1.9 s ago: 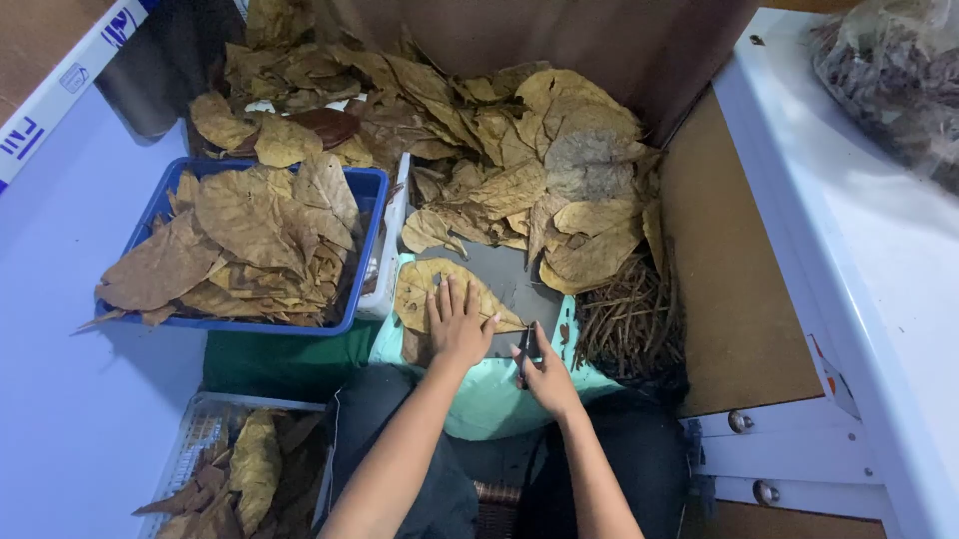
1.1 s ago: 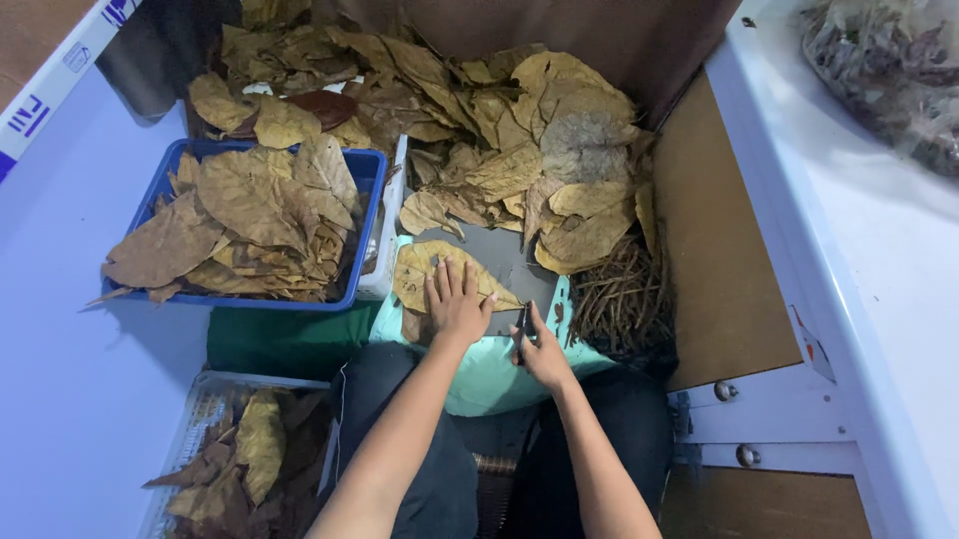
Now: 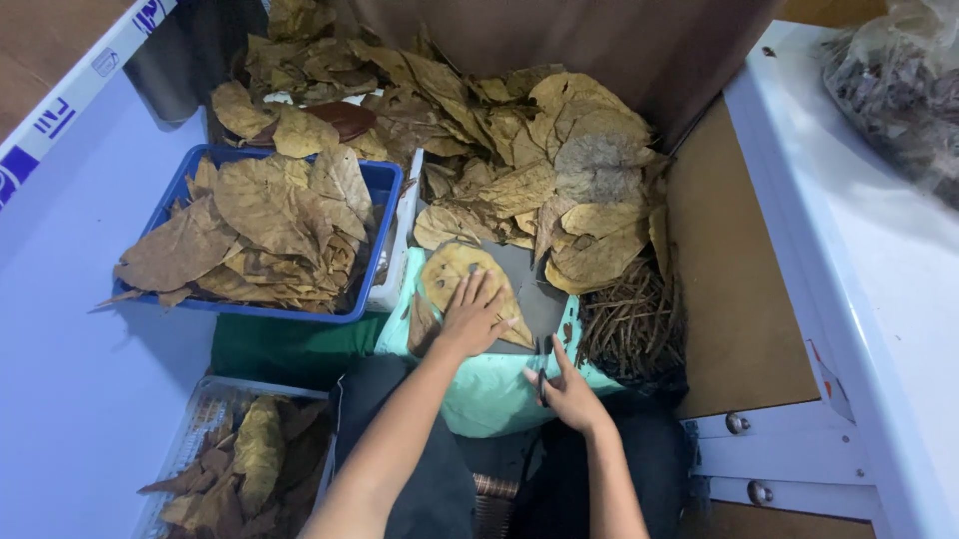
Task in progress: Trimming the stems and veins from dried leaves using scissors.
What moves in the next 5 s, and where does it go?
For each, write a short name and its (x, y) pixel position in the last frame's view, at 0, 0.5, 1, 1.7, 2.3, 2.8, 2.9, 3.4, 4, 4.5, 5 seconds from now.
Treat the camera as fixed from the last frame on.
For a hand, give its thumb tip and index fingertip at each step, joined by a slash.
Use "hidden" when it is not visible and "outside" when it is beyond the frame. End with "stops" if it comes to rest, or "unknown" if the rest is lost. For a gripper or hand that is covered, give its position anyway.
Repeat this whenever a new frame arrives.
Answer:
black-handled scissors: (542, 368) (538, 367) (530, 368) (507, 377) (507, 379) (505, 381) (507, 385) (502, 376) stops
yellow dried leaf with dark holes: (469, 289) (500, 289) (508, 271) stops
left hand: (518, 319)/(504, 287) (534, 326)/(511, 286) (516, 307)/(514, 269) (512, 310)/(511, 275) (512, 309)/(511, 275) (513, 316)/(514, 280) (512, 317)/(512, 282) (512, 311)/(510, 278) (510, 307)/(509, 276) (504, 308)/(502, 279) (504, 309)/(502, 278)
right hand: (522, 372)/(549, 342) (521, 375)/(548, 335) (517, 361)/(533, 330) (490, 378)/(514, 336) (489, 378)/(514, 338) (493, 377)/(529, 336) (492, 382)/(528, 338) (488, 378)/(519, 336) stops

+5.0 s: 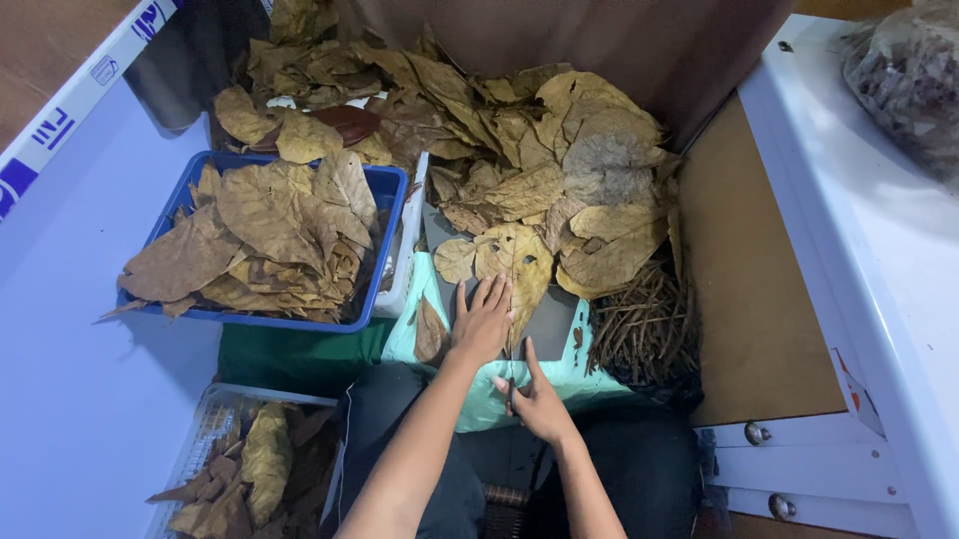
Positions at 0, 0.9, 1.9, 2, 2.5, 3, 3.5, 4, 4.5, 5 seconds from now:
black-handled scissors: (509, 380) (511, 381) (512, 367) (512, 367) (512, 366) (512, 364) stops
left hand: (513, 314)/(511, 282) (516, 315)/(512, 284) (511, 317)/(510, 288) (512, 317)/(510, 288) (513, 322)/(510, 293) (514, 330)/(512, 300) (507, 320)/(509, 297) (511, 334)/(512, 305) (519, 318)/(510, 302) (506, 331)/(512, 314)

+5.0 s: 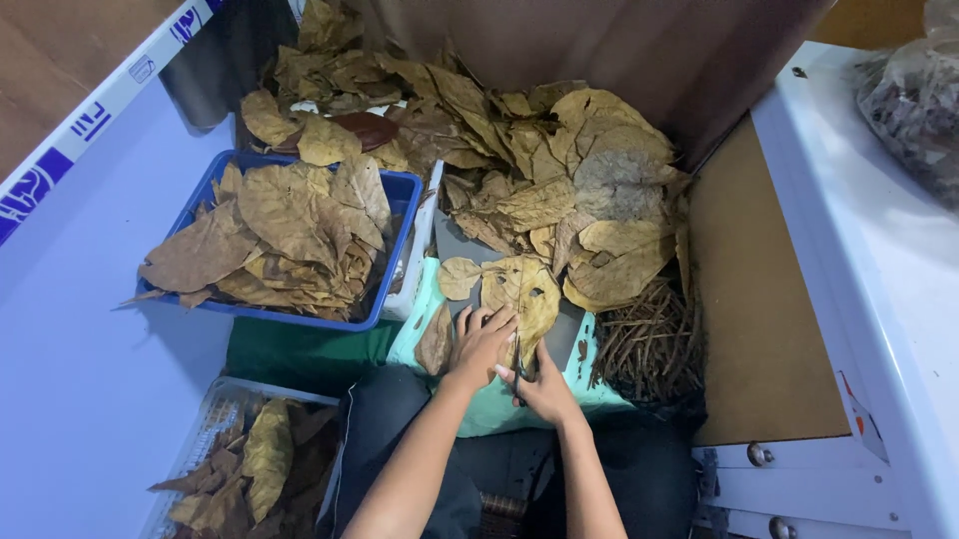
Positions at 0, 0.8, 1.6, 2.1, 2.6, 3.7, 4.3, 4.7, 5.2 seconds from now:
right hand: (490, 368)/(533, 329) (491, 379)/(531, 345) (502, 374)/(519, 350) (500, 370)/(521, 344) (490, 371)/(516, 349) (495, 373)/(534, 325) stops

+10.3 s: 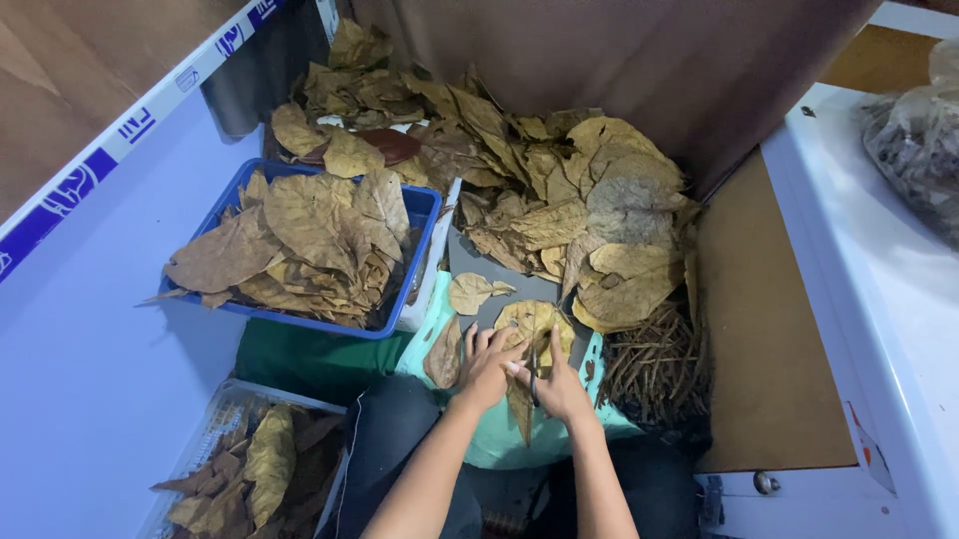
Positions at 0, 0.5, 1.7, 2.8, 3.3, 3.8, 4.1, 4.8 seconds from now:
left hand: (530, 363)/(522, 351) (538, 358)/(527, 345) (514, 362)/(514, 343) (530, 366)/(519, 349) (522, 369)/(513, 362) (527, 354)/(527, 333) (521, 318)/(511, 283) (525, 333)/(521, 304)

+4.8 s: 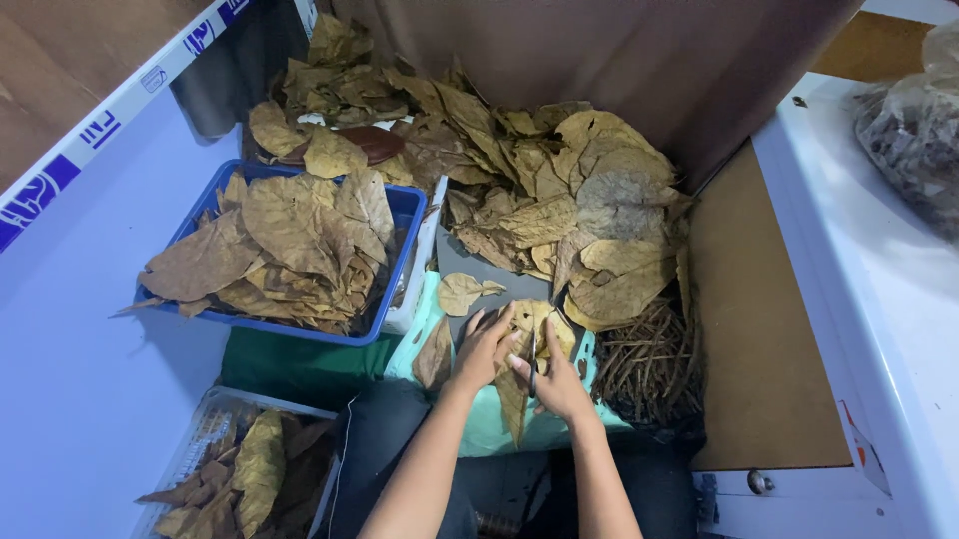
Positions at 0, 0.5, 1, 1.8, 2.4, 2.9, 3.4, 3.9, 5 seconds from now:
left hand: (515, 335)/(511, 304) (515, 336)/(519, 305) (518, 341)/(523, 306) (515, 329)/(511, 299) (516, 332)/(514, 305) (518, 341)/(519, 314) (515, 344)/(522, 319) (516, 347)/(529, 325) (517, 326)/(519, 304)
right hand: (505, 357)/(545, 321) (503, 354)/(545, 314) (506, 358)/(546, 320) (505, 353)/(542, 312) (509, 349)/(550, 305) (513, 348)/(549, 310) (508, 348)/(550, 301) (506, 354)/(552, 294) (515, 358)/(548, 310)

